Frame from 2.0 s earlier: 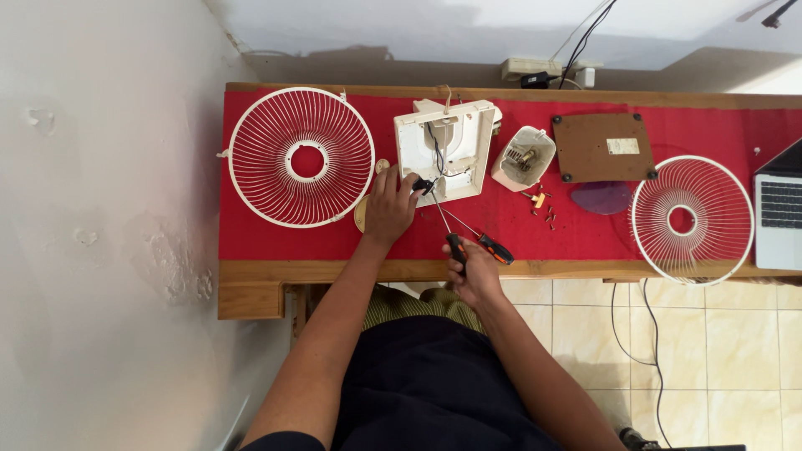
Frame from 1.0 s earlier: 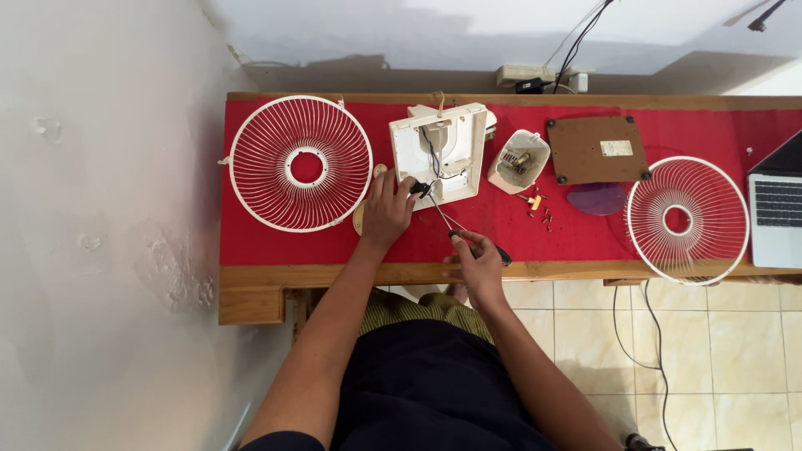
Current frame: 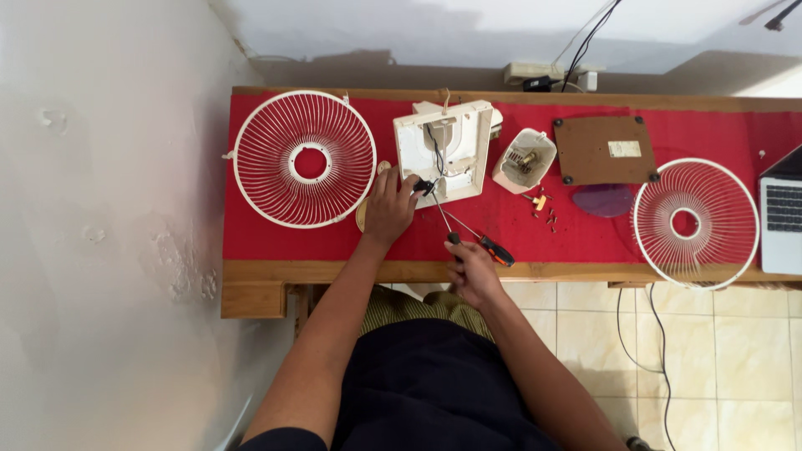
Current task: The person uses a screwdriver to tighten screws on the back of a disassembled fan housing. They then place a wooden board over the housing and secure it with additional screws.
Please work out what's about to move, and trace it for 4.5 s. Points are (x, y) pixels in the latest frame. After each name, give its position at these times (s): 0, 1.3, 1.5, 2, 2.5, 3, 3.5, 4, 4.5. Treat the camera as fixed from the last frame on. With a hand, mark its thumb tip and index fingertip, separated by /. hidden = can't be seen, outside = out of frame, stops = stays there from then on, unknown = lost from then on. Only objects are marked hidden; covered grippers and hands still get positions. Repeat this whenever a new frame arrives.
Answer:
black and orange screwdriver: (450, 233) (450, 227) (455, 232) (453, 230) (447, 224) (446, 219) (451, 227) (453, 234) (524, 236)
right hand: (449, 240)/(455, 246) (456, 233)/(458, 243) (464, 230)/(453, 237) (461, 224)/(445, 232) (449, 231)/(456, 234) (448, 226)/(440, 233) (461, 220)/(443, 225) (457, 227)/(432, 227) (522, 246)/(534, 233)

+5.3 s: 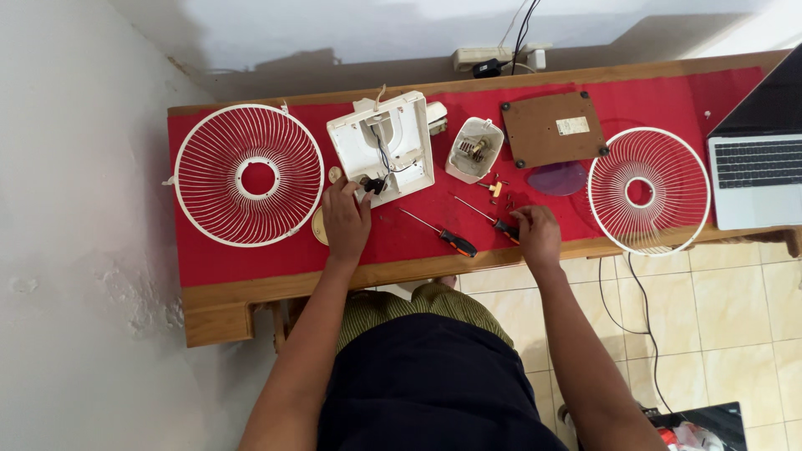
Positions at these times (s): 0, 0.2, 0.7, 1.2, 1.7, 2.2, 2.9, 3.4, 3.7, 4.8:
left hand: (370, 195)/(356, 184) (371, 195)/(356, 185) (372, 194)/(336, 166) (368, 201)/(335, 166) (371, 200)/(338, 166) stops
right hand: (519, 213)/(519, 211) (508, 210)/(507, 208) (370, 187)/(380, 181) (360, 187)/(367, 181) (368, 188)/(364, 184) (368, 188)/(360, 182) (372, 183)/(364, 179) (362, 182)/(365, 183) (364, 183)/(367, 184) (416, 198)/(418, 186)

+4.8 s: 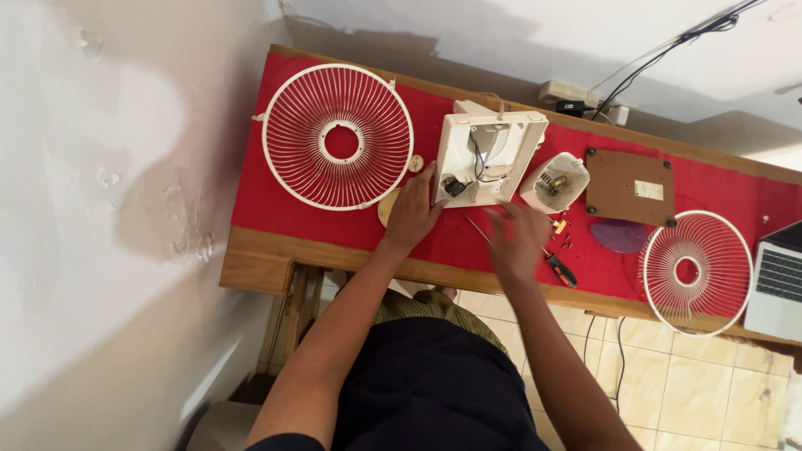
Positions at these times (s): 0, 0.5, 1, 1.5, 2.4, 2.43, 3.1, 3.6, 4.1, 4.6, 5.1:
black and orange screwdriver: (554, 262) (557, 260) (479, 241) (475, 235) (468, 239) (465, 237) (458, 240) (459, 240) (457, 228) (456, 236) (457, 239)
left hand: (447, 202)/(433, 162) (443, 195)/(434, 162) (443, 200)/(427, 192) (439, 198)/(439, 205) (455, 205)/(456, 216) (455, 205)/(458, 215) (436, 178)/(423, 177) (443, 164)/(440, 144) stops
right hand: (493, 216)/(502, 206) (558, 276)/(567, 267) (479, 256)/(485, 238) (476, 248)/(482, 232) (470, 249)/(469, 241) (469, 248)/(464, 243) (465, 246)/(459, 255) (466, 240)/(449, 247) (457, 235)/(454, 245) (468, 228)/(445, 238) (466, 229)/(451, 239)

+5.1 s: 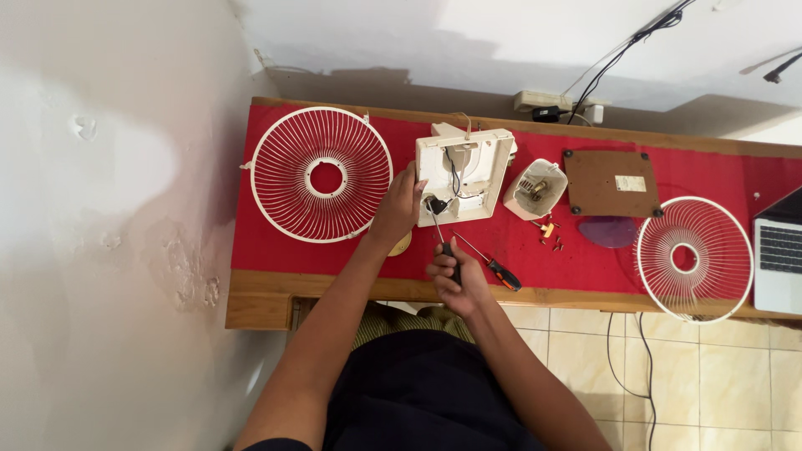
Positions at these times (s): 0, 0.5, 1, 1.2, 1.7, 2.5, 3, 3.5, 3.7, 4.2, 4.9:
left hand: (422, 180)/(419, 161) (424, 183)/(419, 163) (423, 182)/(420, 161) (423, 182)/(420, 161) (432, 220)/(434, 238) (424, 169)/(417, 147) (425, 173)/(420, 147) (426, 174)/(420, 150) (426, 173)/(417, 150) (426, 175)/(418, 151) (418, 214)/(406, 206)
right hand: (453, 236)/(440, 248) (447, 239)/(428, 252) (444, 238)/(430, 247) (453, 236)/(431, 238) (448, 238)/(436, 252) (432, 250)/(437, 257) (440, 245)/(423, 255) (441, 238)/(420, 251) (441, 239)/(430, 256) (434, 239)/(427, 251) (446, 236)/(435, 254)

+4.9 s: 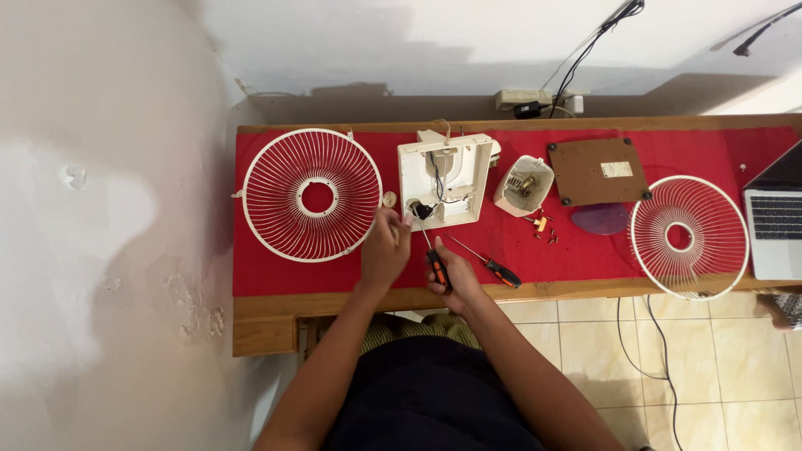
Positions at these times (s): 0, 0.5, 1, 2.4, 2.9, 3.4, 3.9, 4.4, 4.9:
black and orange screwdriver: (431, 253) (429, 245) (422, 242) (433, 244) (431, 236) (435, 246) (444, 239) (436, 235) (432, 233)
left hand: (411, 219)/(400, 212) (424, 221)/(417, 240) (409, 179)/(401, 163) (415, 185)/(413, 179) stops
right hand: (442, 237)/(433, 256) (422, 249)/(435, 250) (424, 241)/(413, 256) (428, 246)/(427, 245) (432, 240)/(433, 259) (432, 243)/(426, 249) (451, 231)/(432, 246) (438, 243)/(439, 248) (428, 241)/(433, 247)

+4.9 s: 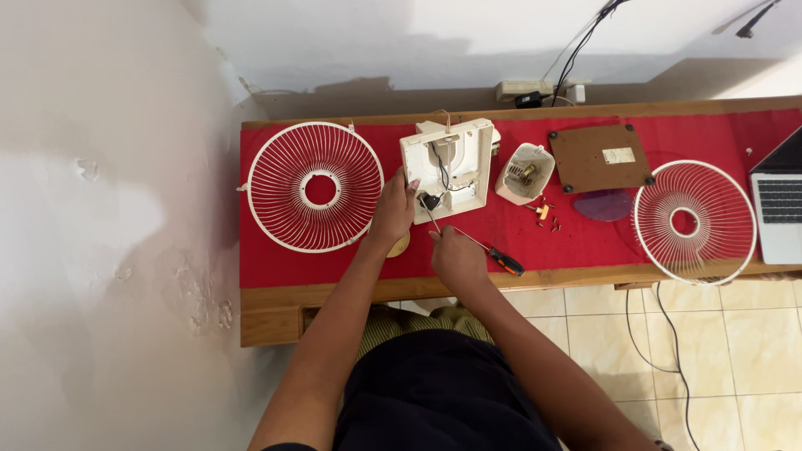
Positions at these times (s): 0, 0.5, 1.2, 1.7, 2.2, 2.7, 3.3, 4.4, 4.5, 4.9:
black and orange screwdriver: (436, 227) (442, 231) (438, 221) (438, 238) (440, 225) (424, 222) (499, 240) (548, 254) stops
brown wooden board with rubber feet: (601, 159) (601, 159) (601, 159) (601, 159) (601, 159) (601, 159) (601, 159) (606, 160) (618, 158) (642, 151)
left hand: (415, 180)/(413, 170) (414, 180)/(410, 165) (411, 178)/(408, 166) (411, 176)/(409, 166) (410, 177)/(407, 168) (410, 178)/(407, 167) (411, 183)/(402, 165) (413, 239)/(404, 220) (412, 236)/(403, 217) (411, 191)/(385, 165)
right hand: (432, 234)/(437, 241) (439, 230)/(444, 229) (434, 233)/(444, 228) (437, 221)/(433, 231) (445, 217)/(436, 226) (425, 223)/(422, 228) (500, 253)/(504, 244) (604, 175)/(601, 178) (612, 178)/(614, 182) (635, 199)/(639, 195)

